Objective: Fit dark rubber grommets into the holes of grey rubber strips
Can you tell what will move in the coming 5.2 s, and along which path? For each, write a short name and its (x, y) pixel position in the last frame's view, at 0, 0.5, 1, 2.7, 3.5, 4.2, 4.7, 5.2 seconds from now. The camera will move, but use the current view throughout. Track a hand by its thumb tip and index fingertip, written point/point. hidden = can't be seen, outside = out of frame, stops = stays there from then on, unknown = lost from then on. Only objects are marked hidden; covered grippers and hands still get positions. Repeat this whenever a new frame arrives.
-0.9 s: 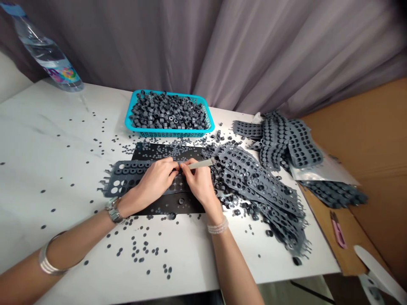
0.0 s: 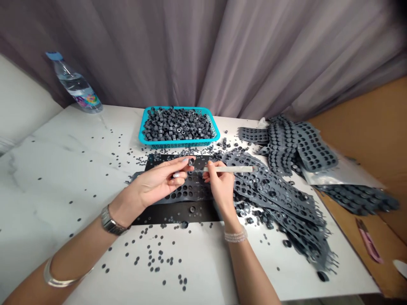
slim pale craft knife: (228, 169) (226, 169) (220, 168) (231, 169) (231, 167) (219, 166) (218, 168) (219, 171)
left hand: (187, 162)/(190, 159) (188, 160)/(189, 164) (188, 161)/(192, 163) (191, 160)/(193, 162) (195, 126)/(196, 123) (179, 124)/(182, 116) (129, 123)/(126, 118) (152, 111)/(153, 109)
right hand: (210, 161)/(208, 171) (208, 162)/(206, 172) (201, 165)/(200, 173) (212, 159)/(207, 168) (214, 158)/(209, 167) (200, 163)/(198, 173) (199, 164)/(198, 174) (197, 166)/(198, 176)

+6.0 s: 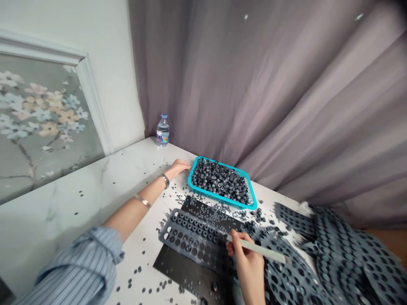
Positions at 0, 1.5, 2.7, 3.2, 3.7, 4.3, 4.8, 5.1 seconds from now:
slim pale craft knife: (256, 249) (255, 248) (251, 244) (243, 241) (236, 239) (246, 243) (245, 242) (261, 248)
grey perforated rubber strip: (207, 241) (207, 241) (207, 241) (209, 246) (208, 247) (212, 249) (222, 253) (222, 253)
dark rubber grommet: hidden hidden hidden hidden hidden (219, 238) (213, 202) (222, 217)
left hand: (196, 162)/(195, 161) (232, 212)/(233, 199) (213, 227)/(217, 228) (216, 241)/(219, 244) (216, 235)/(216, 240) (215, 238)/(218, 241) (215, 208)/(215, 207) (218, 216)/(220, 214)
right hand: (232, 231)/(230, 240) (233, 231)/(230, 245) (232, 230)/(229, 238) (227, 232)/(224, 244) (225, 234)/(220, 239) (228, 234)/(225, 246) (227, 233)/(224, 243) (240, 230)/(234, 239)

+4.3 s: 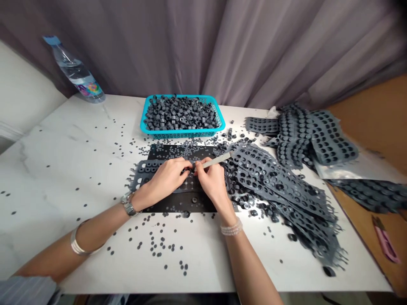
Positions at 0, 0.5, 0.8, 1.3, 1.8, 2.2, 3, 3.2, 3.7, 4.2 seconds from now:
slim pale craft knife: (215, 161) (214, 161) (227, 159) (234, 160) (240, 159) (225, 159) (222, 158) (217, 158) (210, 160) (213, 158)
dark rubber grommet: (193, 168) (170, 139) (185, 149) (189, 150) hidden hidden hidden hidden hidden hidden
dark rubber grommet: hidden hidden hidden hidden hidden hidden hidden (193, 162) (192, 161) (179, 142)
left hand: (188, 170)/(193, 170) (175, 144)/(175, 143) (181, 150)/(182, 147) (187, 148)/(189, 149) (192, 156)/(203, 147) (183, 155)/(190, 155) (192, 154)/(205, 148) (190, 164)/(196, 160) (189, 163)/(193, 162) (180, 144)/(181, 141)
right hand: (198, 161)/(197, 171) (197, 161)/(196, 170) (207, 153)/(204, 163) (215, 150)/(211, 160) (220, 149)/(217, 156) (205, 152)/(204, 160) (204, 153)/(203, 162) (198, 155)/(198, 165) (196, 158)/(194, 165) (198, 155)/(197, 164)

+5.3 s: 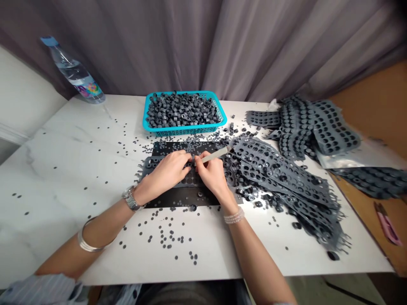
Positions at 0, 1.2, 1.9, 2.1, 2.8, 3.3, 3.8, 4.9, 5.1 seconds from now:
slim pale craft knife: (214, 155) (255, 160) (216, 153) (213, 153) (212, 153) (229, 154) (235, 155) (205, 155) (207, 155)
dark rubber grommet: hidden hidden (194, 157) (192, 157) (173, 132) (187, 140) (183, 144) hidden hidden
dark rubber grommet: hidden hidden hidden hidden hidden hidden hidden (188, 159) (171, 137)
left hand: (189, 166)/(191, 164) (207, 152)/(210, 149) (190, 162)/(195, 159) (189, 161)/(194, 161) (178, 135)/(177, 132) (184, 141)/(188, 138) (180, 143)/(184, 140) (187, 164)/(188, 167) (175, 141)/(173, 141)
right hand: (196, 156)/(197, 166) (236, 142)/(228, 151) (198, 151)/(199, 161) (196, 152)/(196, 162) (196, 151)/(197, 160) (210, 145)/(207, 153) (216, 143)/(212, 151) (191, 156)/(190, 164) (191, 156)/(192, 165)

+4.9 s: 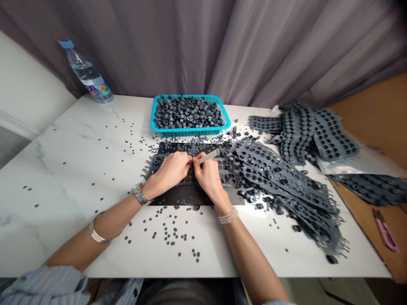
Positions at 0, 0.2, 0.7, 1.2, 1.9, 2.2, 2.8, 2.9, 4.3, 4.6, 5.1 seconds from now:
slim pale craft knife: (209, 157) (211, 156) (228, 155) (227, 155) (216, 151) (213, 152) (216, 151) (224, 151) stops
dark rubber grommet: (192, 160) (177, 138) (190, 143) (192, 142) hidden hidden hidden hidden hidden hidden hidden
dark rubber grommet: hidden hidden hidden hidden hidden (193, 157) (173, 132) (182, 136) hidden hidden hidden
left hand: (191, 164)/(192, 167) (181, 142)/(180, 142) (187, 145)/(190, 140) (187, 143)/(191, 141) (189, 151)/(194, 150) (189, 160)/(192, 156) (177, 132)/(175, 134) (180, 136)/(178, 137) (194, 106)/(203, 105) (187, 107)/(204, 100) (182, 112)/(188, 107)
right hand: (195, 157)/(194, 165) (195, 157)/(196, 166) (210, 149)/(208, 159) (209, 150)/(207, 159) (198, 150)/(198, 160) (196, 151)/(196, 161) (198, 149)/(198, 159) (206, 147)/(203, 155) stops

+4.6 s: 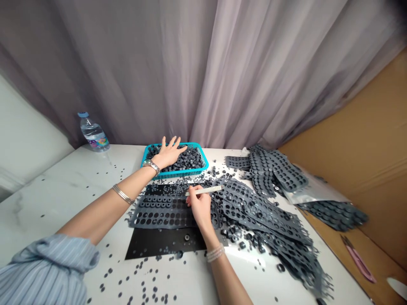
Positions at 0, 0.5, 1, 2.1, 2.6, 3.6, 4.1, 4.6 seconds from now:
slim pale craft knife: (205, 191) (205, 191) (195, 190) (197, 191) (201, 191) (199, 192) (194, 192) (188, 195)
left hand: (173, 154)/(187, 147) (169, 159)/(174, 154) (170, 200)/(175, 196) (163, 185)/(163, 182) (165, 185)/(167, 184) (164, 186)/(173, 182) (168, 198)/(174, 194) (171, 204)/(173, 206)
right hand: (191, 186)/(190, 195) (190, 186)/(188, 196) (180, 189)/(181, 196) (182, 188)/(181, 196) (186, 187)/(186, 195) (183, 189)/(183, 198) (178, 194)/(180, 204) (175, 196)/(176, 205)

